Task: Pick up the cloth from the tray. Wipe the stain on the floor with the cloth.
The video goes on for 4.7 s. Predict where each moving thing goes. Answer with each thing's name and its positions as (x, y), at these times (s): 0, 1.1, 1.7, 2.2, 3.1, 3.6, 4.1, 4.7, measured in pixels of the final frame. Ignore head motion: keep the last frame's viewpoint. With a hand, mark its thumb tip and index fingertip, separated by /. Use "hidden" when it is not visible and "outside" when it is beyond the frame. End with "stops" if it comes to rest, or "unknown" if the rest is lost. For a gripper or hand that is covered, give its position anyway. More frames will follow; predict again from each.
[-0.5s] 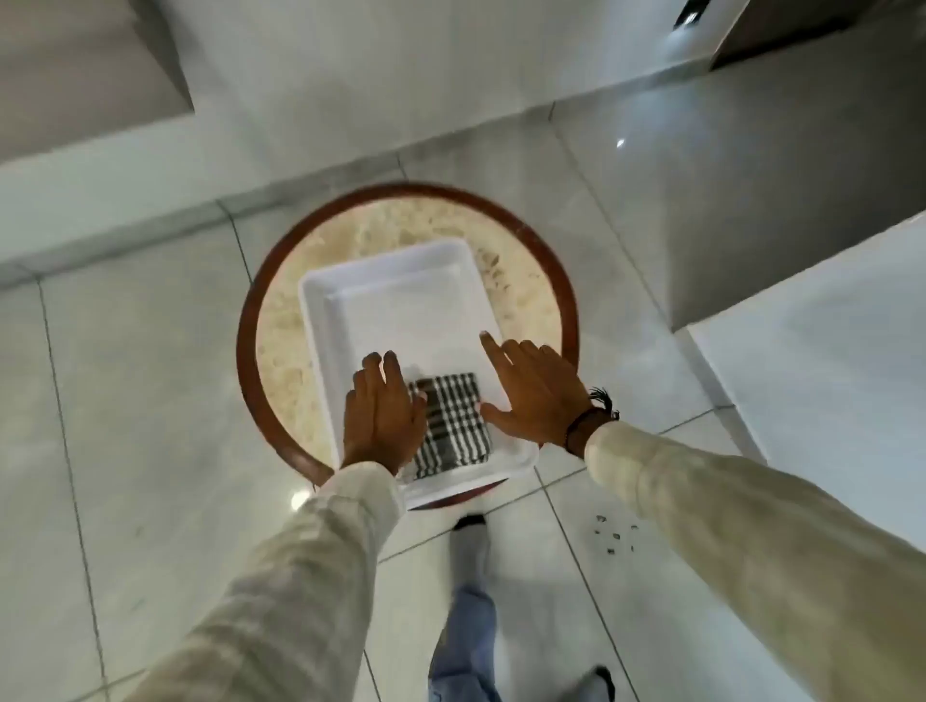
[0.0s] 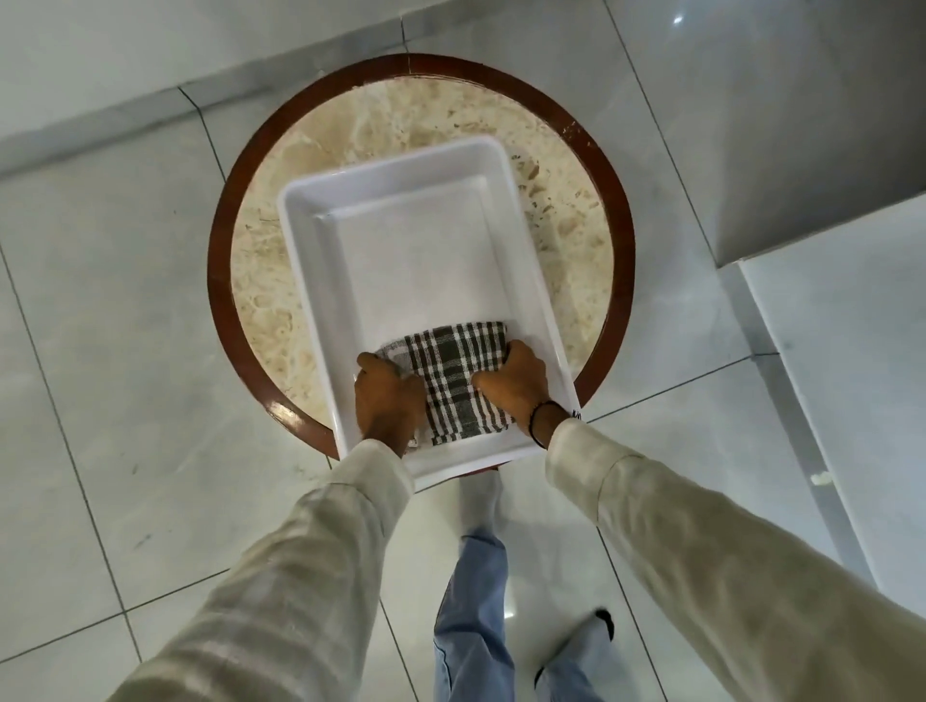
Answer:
black and white checkered cloth: (451, 381) (775, 683) (640, 529) (644, 537) (649, 499) (633, 484) (647, 491) (665, 531)
left hand: (408, 379)/(387, 368) (804, 630)/(772, 636) (591, 469)/(606, 448) (584, 464)/(597, 441) stops
right hand: (479, 381)/(490, 362) (781, 701)/(772, 673) (625, 531)/(640, 527) (618, 519)/(645, 511) (622, 485)/(647, 477) (606, 480)/(626, 464) (623, 486)/(640, 469) (643, 512)/(671, 512)

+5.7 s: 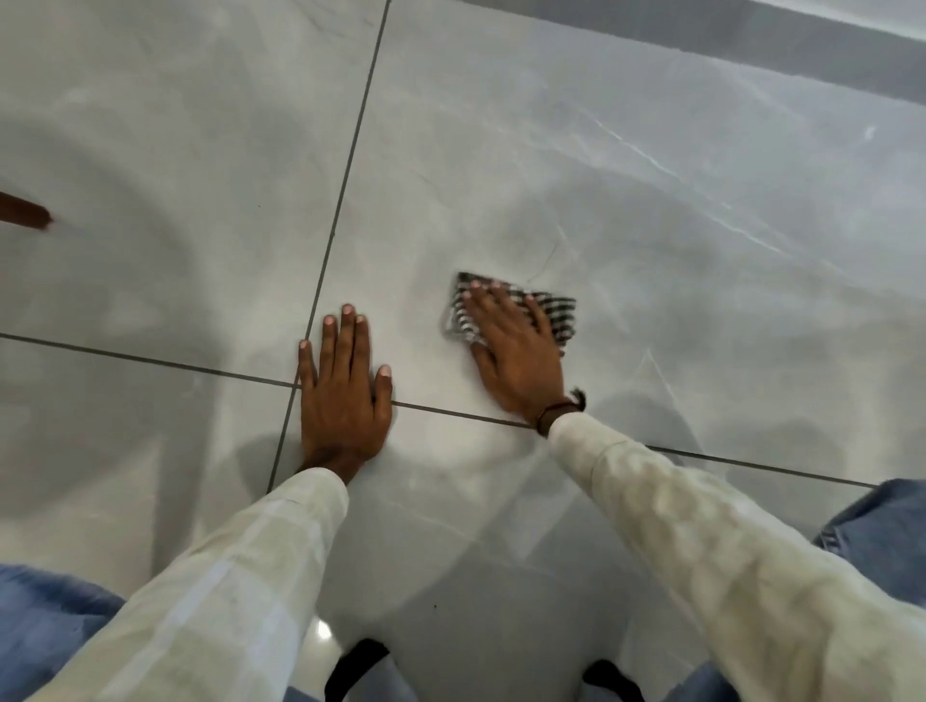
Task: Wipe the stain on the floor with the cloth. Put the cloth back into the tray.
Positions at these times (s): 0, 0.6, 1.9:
black and white checkered cloth: (511, 311) (468, 390) hidden
left hand: (378, 369)/(354, 318) (432, 349)/(446, 347) unknown
right hand: (477, 337)/(471, 296) (462, 352)/(451, 364) unknown

